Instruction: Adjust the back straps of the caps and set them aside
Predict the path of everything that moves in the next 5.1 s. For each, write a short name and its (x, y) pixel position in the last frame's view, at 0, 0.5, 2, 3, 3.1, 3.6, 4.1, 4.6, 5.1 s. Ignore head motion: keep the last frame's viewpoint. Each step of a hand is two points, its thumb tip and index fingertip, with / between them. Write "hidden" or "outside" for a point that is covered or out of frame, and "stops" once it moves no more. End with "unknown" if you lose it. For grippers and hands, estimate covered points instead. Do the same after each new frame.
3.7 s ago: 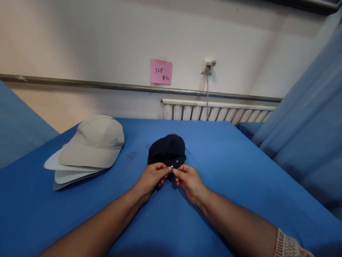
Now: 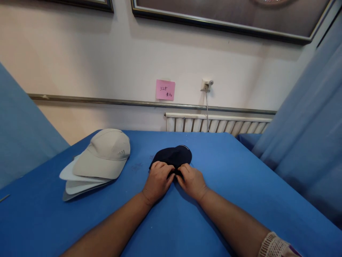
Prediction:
left hand: (173, 173)/(175, 171) (172, 175)/(174, 172) (173, 174)/(166, 177) (176, 169)/(169, 176) (175, 168)/(169, 177) (170, 174)/(173, 169) (171, 172)/(173, 166) (172, 171)/(175, 171) (172, 172)/(175, 175)
right hand: (178, 176)/(177, 173) (179, 177)/(178, 178) (179, 179)/(173, 180) (178, 179)/(171, 181) (179, 179)/(171, 181) (180, 179)/(173, 179) stops

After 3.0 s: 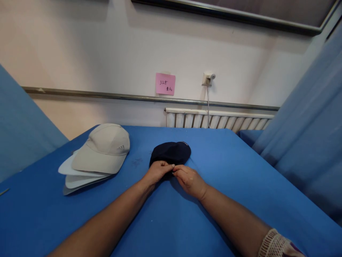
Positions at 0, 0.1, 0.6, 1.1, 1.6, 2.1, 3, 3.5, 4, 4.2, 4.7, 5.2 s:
left hand: (175, 165)/(168, 172) (174, 164)/(168, 172) (170, 170)/(173, 164) (171, 168)/(173, 162) (171, 166)/(175, 167) (171, 168)/(175, 171) (175, 174)/(173, 177) (176, 170)/(174, 171) (175, 170)/(171, 166) (175, 170)/(171, 166) (172, 173)/(176, 170) (170, 173)/(173, 171)
right hand: (178, 175)/(171, 177) (178, 175)/(171, 177) (179, 175)/(172, 175) (180, 174)/(174, 174) (181, 174)/(174, 172) (181, 174)/(173, 173) (180, 171)/(176, 169) (178, 171)/(175, 168) (177, 171)/(173, 168) (179, 170)/(175, 167) (183, 173)/(177, 170) (179, 173)/(174, 172)

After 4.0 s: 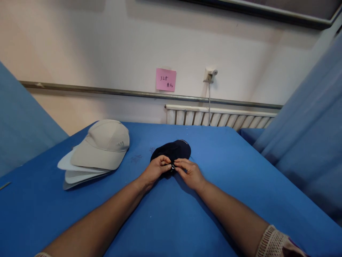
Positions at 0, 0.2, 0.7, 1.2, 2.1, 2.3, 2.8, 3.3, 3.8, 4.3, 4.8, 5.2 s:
left hand: (174, 167)/(170, 163) (174, 167)/(170, 163) (171, 170)/(175, 167) (169, 169)/(173, 168) (175, 171)/(178, 171) (175, 173)/(178, 171) (172, 169)/(172, 165) (169, 168)/(172, 168) (170, 169)/(175, 169) (172, 169)/(176, 171) (172, 170)/(176, 170) (176, 175)/(179, 168)
right hand: (177, 168)/(173, 165) (178, 168)/(175, 164) (182, 170)/(176, 167) (178, 170)/(173, 169) (177, 170)/(177, 171) (178, 173)/(177, 171) (183, 173)/(177, 174) (182, 173)/(177, 174) (182, 173)/(176, 172) (181, 174)/(175, 173) (181, 174)/(174, 172) (180, 171)/(174, 169)

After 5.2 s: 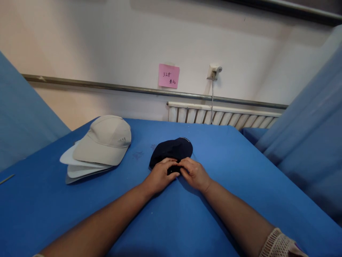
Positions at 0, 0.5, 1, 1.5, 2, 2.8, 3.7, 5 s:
left hand: (177, 173)/(181, 166) (174, 167)/(174, 162) (174, 168)/(175, 163) (173, 168)/(174, 164) (174, 170)/(177, 164) (171, 163)/(170, 164) (173, 162)/(171, 162) (175, 172)/(175, 167)
right hand: (182, 169)/(175, 166) (182, 166)/(180, 162) (181, 169)/(180, 170) (184, 168)/(184, 169) (184, 166)/(184, 169) (184, 170)/(183, 171) (178, 166)/(177, 162) (183, 167)/(182, 165)

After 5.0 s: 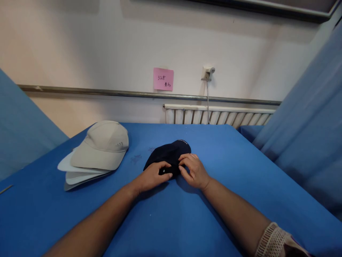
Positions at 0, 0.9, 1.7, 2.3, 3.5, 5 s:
navy baseball cap: (168, 156) (168, 154) (171, 155) (171, 157) (166, 170) (174, 173)
left hand: (172, 174)/(173, 169) (168, 171)/(171, 171) (162, 167)/(166, 166) (166, 173)/(168, 172) (157, 157)/(153, 165) (170, 173)/(171, 174)
right hand: (180, 168)/(178, 167) (176, 172)/(178, 171) (181, 167)/(180, 164) (183, 169)/(179, 160) (180, 169)/(180, 172) (176, 172)/(173, 173)

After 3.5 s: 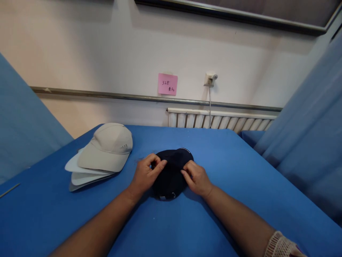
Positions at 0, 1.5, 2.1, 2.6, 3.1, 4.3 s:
navy baseball cap: (171, 172) (178, 176) (177, 172) (174, 171) (175, 174) (183, 163)
left hand: (163, 160)/(158, 167) (174, 176)/(174, 177) (161, 167)/(163, 165) (156, 166)/(159, 166) (163, 164)/(162, 162) (158, 160)/(156, 163)
right hand: (184, 172)/(184, 174) (180, 175)/(177, 175) (190, 166)/(187, 166) (184, 172)/(184, 175) (197, 157)/(197, 156) (214, 161)/(215, 163)

